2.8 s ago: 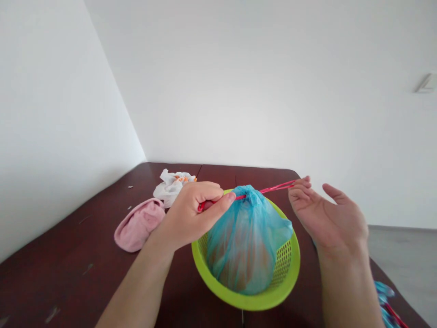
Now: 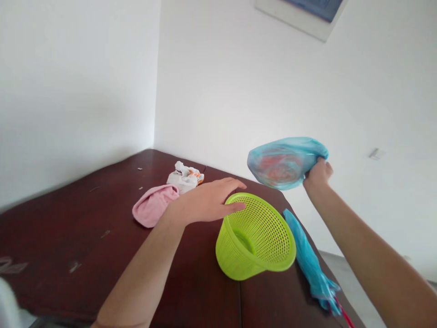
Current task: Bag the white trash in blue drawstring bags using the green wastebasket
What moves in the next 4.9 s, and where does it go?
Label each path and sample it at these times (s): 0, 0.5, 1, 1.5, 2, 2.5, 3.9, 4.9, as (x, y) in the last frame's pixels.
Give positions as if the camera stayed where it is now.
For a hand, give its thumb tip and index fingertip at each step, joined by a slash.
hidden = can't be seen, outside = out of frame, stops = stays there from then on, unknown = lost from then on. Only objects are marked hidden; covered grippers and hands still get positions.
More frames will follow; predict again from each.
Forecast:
left hand: (245, 206)/(247, 189) (235, 207)/(242, 199) (252, 227)/(260, 222) (203, 221)/(205, 217) (202, 222)/(203, 224) (201, 222)/(200, 222) (204, 228)/(204, 228) (203, 233)/(204, 233)

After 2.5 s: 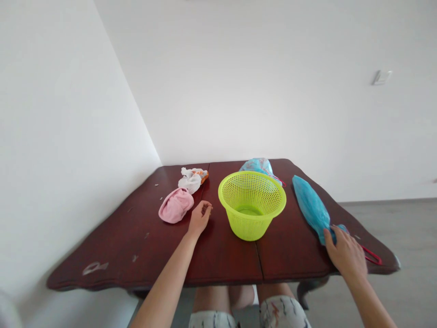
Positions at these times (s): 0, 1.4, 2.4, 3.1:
left hand: (211, 207)/(211, 208) (215, 211)/(216, 211) (215, 215)/(217, 215) (261, 284)/(259, 251)

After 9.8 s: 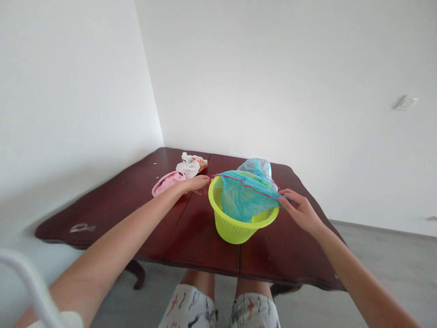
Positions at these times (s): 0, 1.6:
right hand: (277, 197)/(277, 204) (271, 232)/(263, 225)

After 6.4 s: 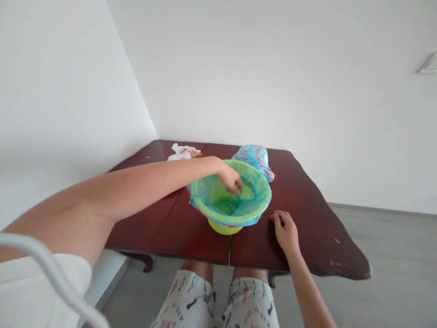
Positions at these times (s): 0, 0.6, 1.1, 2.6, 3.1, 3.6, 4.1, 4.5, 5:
crumpled white and orange plastic bag: (184, 152) (184, 152) hidden (222, 204) (227, 198) (223, 201) (218, 195) stops
left hand: (238, 196)/(239, 193) (192, 170)/(183, 146) unknown
right hand: (275, 214)/(271, 218) (273, 214)/(271, 217) (273, 214)/(271, 218) (269, 216)/(268, 219) (269, 217)/(267, 220) (269, 217)/(268, 220) (269, 217)/(268, 220) (264, 226)/(264, 220) (258, 224)/(254, 219)

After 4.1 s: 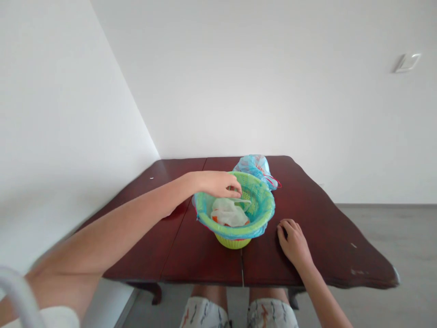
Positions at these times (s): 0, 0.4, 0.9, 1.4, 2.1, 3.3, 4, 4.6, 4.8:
blue drawstring bag: (239, 208) (239, 208) (235, 204) (240, 203) (243, 202) (245, 198) (234, 201) stops
left hand: (239, 199)/(240, 200) (192, 216)/(203, 211) (197, 219)/(204, 211) (206, 214)/(213, 206) (214, 201)/(220, 201) (218, 198)/(214, 199) (224, 247)/(219, 234) (207, 211)/(210, 201) (206, 206)/(206, 203)
right hand: (278, 226)/(278, 229) (274, 237)/(273, 231) (268, 235)/(262, 231) (273, 227)/(266, 224) (270, 224)/(263, 224) (281, 191)/(280, 193) (273, 175)/(263, 180) (260, 186)/(260, 173) (260, 195)/(249, 182)

